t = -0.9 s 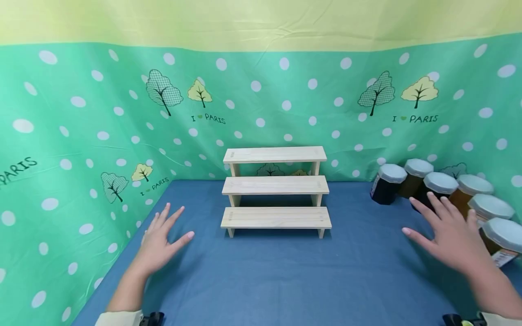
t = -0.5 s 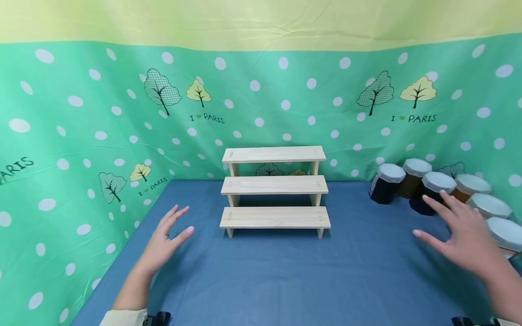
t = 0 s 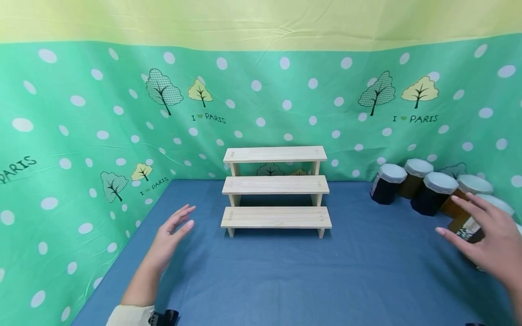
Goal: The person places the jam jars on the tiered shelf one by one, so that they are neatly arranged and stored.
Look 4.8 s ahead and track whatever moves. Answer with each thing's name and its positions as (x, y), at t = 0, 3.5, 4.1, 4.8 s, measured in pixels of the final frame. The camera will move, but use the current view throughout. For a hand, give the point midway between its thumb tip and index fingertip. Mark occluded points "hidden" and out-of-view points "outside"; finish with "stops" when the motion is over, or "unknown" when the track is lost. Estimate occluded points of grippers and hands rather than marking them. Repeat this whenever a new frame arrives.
amber jam jar with pale lid: hidden (477, 239) (454, 232) (425, 228)
left hand: (189, 216) (222, 218) stops
right hand: (449, 213) (499, 221) (472, 216) (437, 214)

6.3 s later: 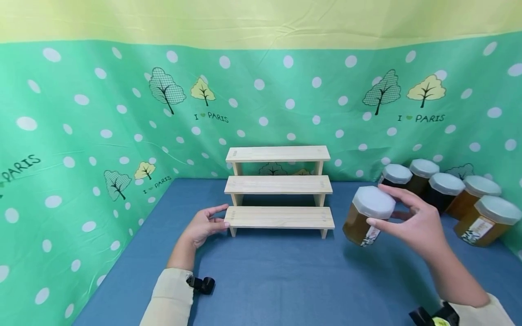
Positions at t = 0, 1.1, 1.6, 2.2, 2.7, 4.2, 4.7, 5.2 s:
amber jam jar with pale lid: (368, 216) (326, 194) (308, 184) (294, 176) (284, 165) (267, 141) (264, 139) (260, 137)
right hand: (374, 203) (328, 178) (308, 167) (293, 160) (282, 148) (264, 123) stops

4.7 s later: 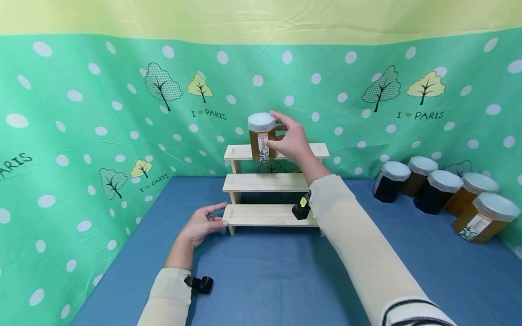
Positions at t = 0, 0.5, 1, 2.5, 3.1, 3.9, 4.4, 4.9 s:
amber jam jar with pale lid: (263, 137) (258, 135) (252, 133) stops
right hand: (263, 125) (260, 123) (253, 123) (273, 145) (287, 152) (306, 165) (321, 171) (338, 180)

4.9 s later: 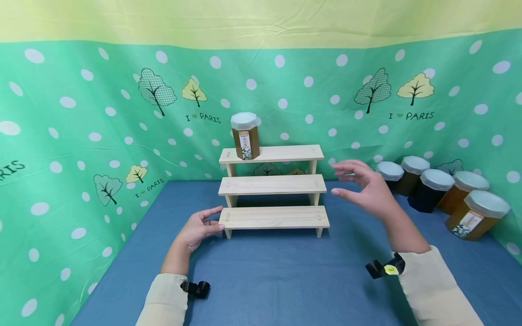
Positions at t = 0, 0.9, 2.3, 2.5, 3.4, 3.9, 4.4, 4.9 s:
right hand: (332, 180) (364, 186) (399, 178) (399, 177) (391, 169) stops

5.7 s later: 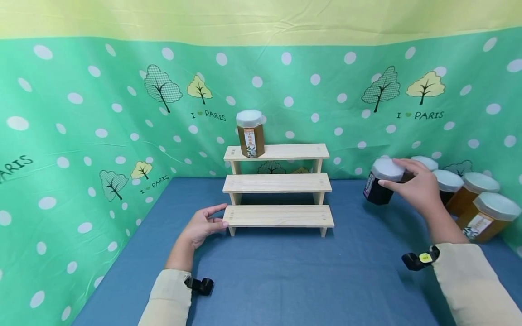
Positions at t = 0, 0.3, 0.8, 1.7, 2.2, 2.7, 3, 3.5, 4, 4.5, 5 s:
dark purple jam jar with pale lid: (383, 181) (381, 181) (374, 176) (357, 164) (344, 158) (333, 150) (327, 146) (318, 138) (312, 134) (309, 133) (304, 132)
right hand: (388, 169) (384, 169) (377, 164) (358, 152) (345, 145) (333, 135) (326, 130) (318, 123) (313, 118) (310, 117) (303, 116)

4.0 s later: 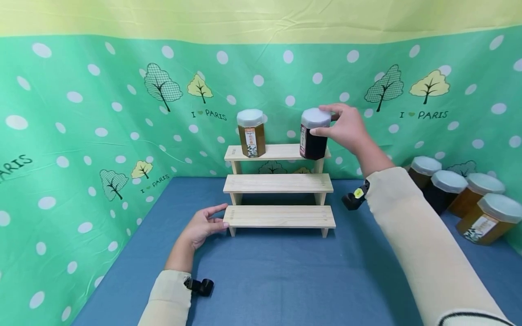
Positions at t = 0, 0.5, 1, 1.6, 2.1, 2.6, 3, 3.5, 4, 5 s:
right hand: (314, 118) (311, 116) (305, 116) (309, 117) (319, 122) (333, 133) (345, 143) (363, 156) (381, 172) (439, 193)

